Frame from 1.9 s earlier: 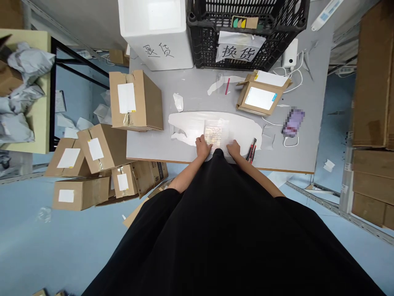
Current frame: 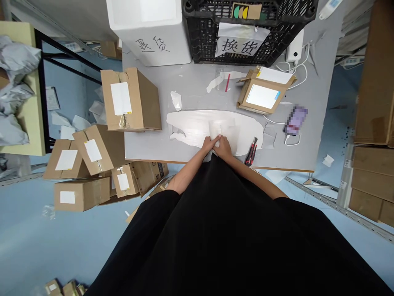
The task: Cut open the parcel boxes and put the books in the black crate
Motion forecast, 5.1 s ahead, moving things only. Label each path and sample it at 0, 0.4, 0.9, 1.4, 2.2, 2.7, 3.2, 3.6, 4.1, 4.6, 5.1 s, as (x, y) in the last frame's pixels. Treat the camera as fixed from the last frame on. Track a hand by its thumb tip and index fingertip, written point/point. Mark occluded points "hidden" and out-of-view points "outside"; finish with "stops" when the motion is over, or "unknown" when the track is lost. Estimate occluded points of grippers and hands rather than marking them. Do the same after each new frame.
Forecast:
small colourful yellow book: hidden (212, 137) (211, 136) (211, 136) (206, 135) (220, 140) (219, 140) (219, 138) (216, 138) (220, 139) (219, 143)
translucent white wrapping sleeve: (223, 132) (205, 137) (196, 132) (206, 136) stops
left hand: (219, 136)/(217, 137) (209, 140)/(207, 138) (197, 138)/(191, 134) (209, 145)/(210, 139) (203, 142)/(203, 136) (215, 145)/(212, 141) (213, 147)/(211, 143) (220, 140)/(217, 142) (212, 138)/(212, 141) (213, 138)/(213, 139) (214, 142)/(212, 141)
right hand: (213, 145)/(216, 140) (220, 143)/(219, 140) (216, 142)/(218, 139) (217, 144)/(218, 140) (210, 143)/(207, 139) (226, 144)/(226, 143) (225, 144)/(227, 143) (223, 145)/(226, 143) (216, 145)/(216, 144) (225, 140)/(225, 144) (222, 143)/(224, 147)

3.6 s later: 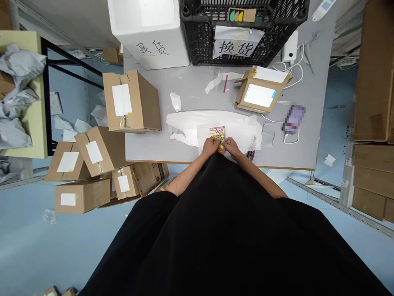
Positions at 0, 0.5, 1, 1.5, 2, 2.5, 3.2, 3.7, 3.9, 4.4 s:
small colourful yellow book: (217, 137) (215, 137) (218, 139) (218, 142) (219, 118) (227, 59) outside (240, 33) (241, 25) (241, 18)
translucent white wrapping sleeve: (204, 134) (204, 134) (204, 134) (204, 134) (204, 134) (204, 134) (204, 134) (204, 134) (204, 134) (219, 118)
left hand: (218, 139)/(216, 141) (210, 137)/(211, 140) (212, 137)/(211, 138) (213, 142)/(211, 140) (212, 116)/(210, 112) (216, 49)/(211, 43) outside (235, 18)/(235, 15) (233, 10)/(235, 6) (209, 137)/(205, 128)
right hand: (221, 143)/(224, 142) (215, 144)/(215, 143) (223, 139)/(224, 143) (221, 142)/(223, 146) (224, 117)/(225, 121) (234, 50)/(236, 56) outside unknown

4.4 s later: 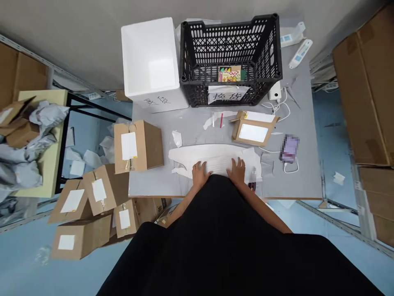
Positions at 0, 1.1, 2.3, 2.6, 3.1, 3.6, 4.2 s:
small open cardboard box: (254, 129) (252, 129) (296, 210) hidden hidden hidden hidden
translucent white wrapping sleeve: (217, 165) (256, 115) (307, 181) hidden hidden hidden hidden
left hand: (210, 172)/(206, 163) (233, 161)/(235, 155) (214, 164)/(214, 162) (203, 170)/(204, 169) (177, 181)/(178, 180) (115, 187)/(120, 182) (119, 159)/(118, 151)
right hand: (229, 169)/(231, 160) (260, 127)/(262, 117) (296, 192)/(302, 189) (254, 187)/(255, 182) (213, 179)/(211, 177) (169, 169)/(170, 162) (133, 160)/(145, 145)

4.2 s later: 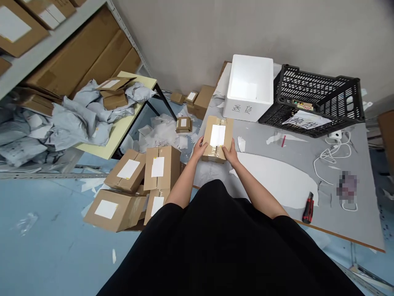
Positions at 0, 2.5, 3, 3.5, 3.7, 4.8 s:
taped cardboard parcel with white labels: (217, 139) (289, 178) (282, 177) (283, 178) (289, 176) (280, 179)
left hand: (207, 142)/(205, 136) (289, 167)/(292, 162) unknown
right hand: (224, 146)/(233, 138) (293, 188)/(287, 185) (327, 183)/(317, 181) (313, 183)/(307, 184) (326, 179)/(314, 178) (309, 187)/(307, 187)

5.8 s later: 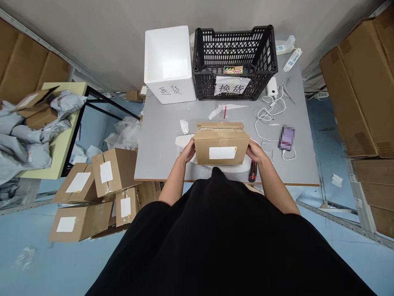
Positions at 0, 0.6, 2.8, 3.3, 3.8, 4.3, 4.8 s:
taped cardboard parcel with white labels: (222, 144) (221, 147) (222, 154) (223, 155) (221, 146) (221, 149) (221, 153)
left hand: (197, 140)/(200, 138) (197, 152)/(200, 141) (200, 153)/(201, 148) (200, 140)/(202, 152) unknown
right hand: (243, 140)/(241, 138) (242, 151)/(242, 148) (242, 154)/(242, 153) (238, 149)/(238, 151) (243, 143)/(240, 141) (245, 152)/(244, 149) (241, 150)/(241, 152)

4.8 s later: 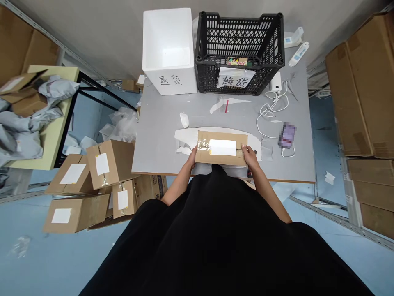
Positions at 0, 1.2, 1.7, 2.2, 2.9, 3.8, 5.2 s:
taped cardboard parcel with white labels: (222, 148) (223, 138) (222, 140) (222, 140) (221, 137) (227, 148) (226, 146)
red and black utility knife: (249, 173) (249, 173) (249, 173) (249, 173) (249, 173) (249, 173) (209, 144)
left hand: (200, 147)/(202, 149) (208, 142)/(203, 132) (201, 137)/(205, 134) (201, 140)/(208, 141) (203, 139)/(200, 140) (213, 149)/(204, 144) (207, 151)/(209, 136)

